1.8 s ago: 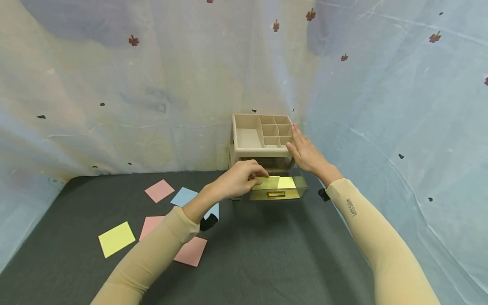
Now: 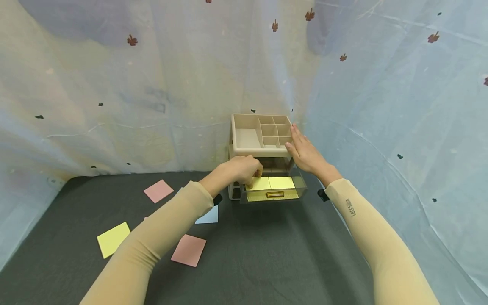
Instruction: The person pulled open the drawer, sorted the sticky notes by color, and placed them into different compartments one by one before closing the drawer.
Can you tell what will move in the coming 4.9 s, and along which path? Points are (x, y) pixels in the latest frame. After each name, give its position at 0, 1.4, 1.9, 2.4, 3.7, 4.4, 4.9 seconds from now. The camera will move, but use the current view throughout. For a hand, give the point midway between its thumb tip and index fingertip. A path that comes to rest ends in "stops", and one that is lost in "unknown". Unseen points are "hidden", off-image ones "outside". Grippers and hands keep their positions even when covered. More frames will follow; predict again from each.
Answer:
left hand: (253, 184) (258, 173) (240, 169) (218, 173) (142, 206) (119, 231) (115, 237)

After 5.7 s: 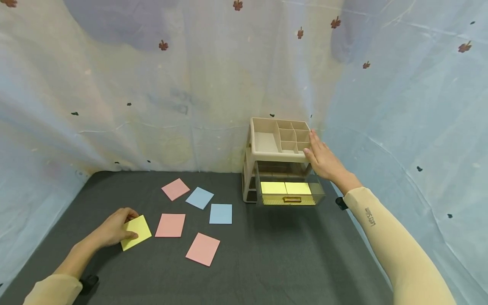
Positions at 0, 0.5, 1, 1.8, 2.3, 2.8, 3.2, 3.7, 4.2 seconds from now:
yellow sticky note pad: (136, 233) (135, 234) (137, 236) (163, 212) (182, 196) (204, 183) (227, 174) (256, 167) (278, 166)
left hand: (133, 227) (133, 221) (135, 222) (156, 199) (175, 183) (195, 168) (219, 159) (250, 152) (275, 153)

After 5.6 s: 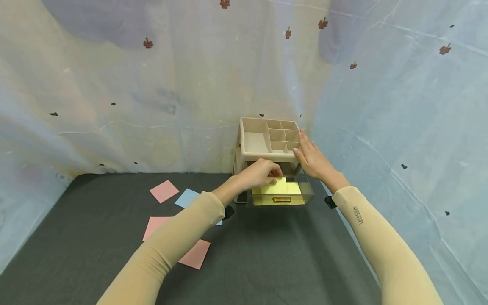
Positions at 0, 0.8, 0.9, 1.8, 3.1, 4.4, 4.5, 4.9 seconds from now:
clear drawer with gold handle: (280, 192) (280, 192) (280, 192) (280, 192) (280, 192) (279, 188) (279, 186) (277, 180)
left hand: (276, 181) (275, 187) (275, 187) (284, 175) (280, 211) (278, 199) (278, 197) (276, 189)

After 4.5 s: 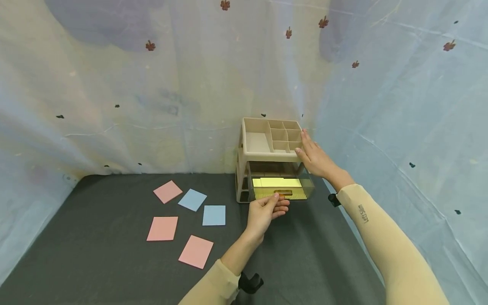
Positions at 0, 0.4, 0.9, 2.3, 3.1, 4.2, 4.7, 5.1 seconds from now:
clear drawer with gold handle: (281, 186) (278, 180) (277, 174) (274, 167) stops
left hand: (280, 197) (278, 189) (276, 182) (271, 169) (276, 179) (266, 186) stops

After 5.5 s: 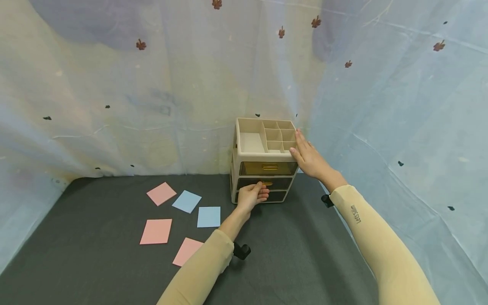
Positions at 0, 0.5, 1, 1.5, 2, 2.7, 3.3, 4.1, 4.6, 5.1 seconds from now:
clear drawer with gold handle: (265, 183) (266, 186) (268, 189) (268, 193) (270, 198) (271, 203) stops
left hand: (261, 185) (263, 189) (264, 194) (267, 202) (269, 210) (269, 218) (269, 223) (247, 227) (220, 218) (201, 226)

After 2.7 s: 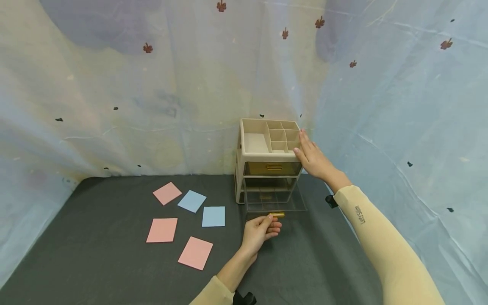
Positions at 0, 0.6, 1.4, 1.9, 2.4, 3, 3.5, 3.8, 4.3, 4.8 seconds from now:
left hand: (273, 218) (273, 223) (251, 226) (224, 218) (205, 225) (195, 245) (193, 250) (193, 250) (194, 247) (193, 240)

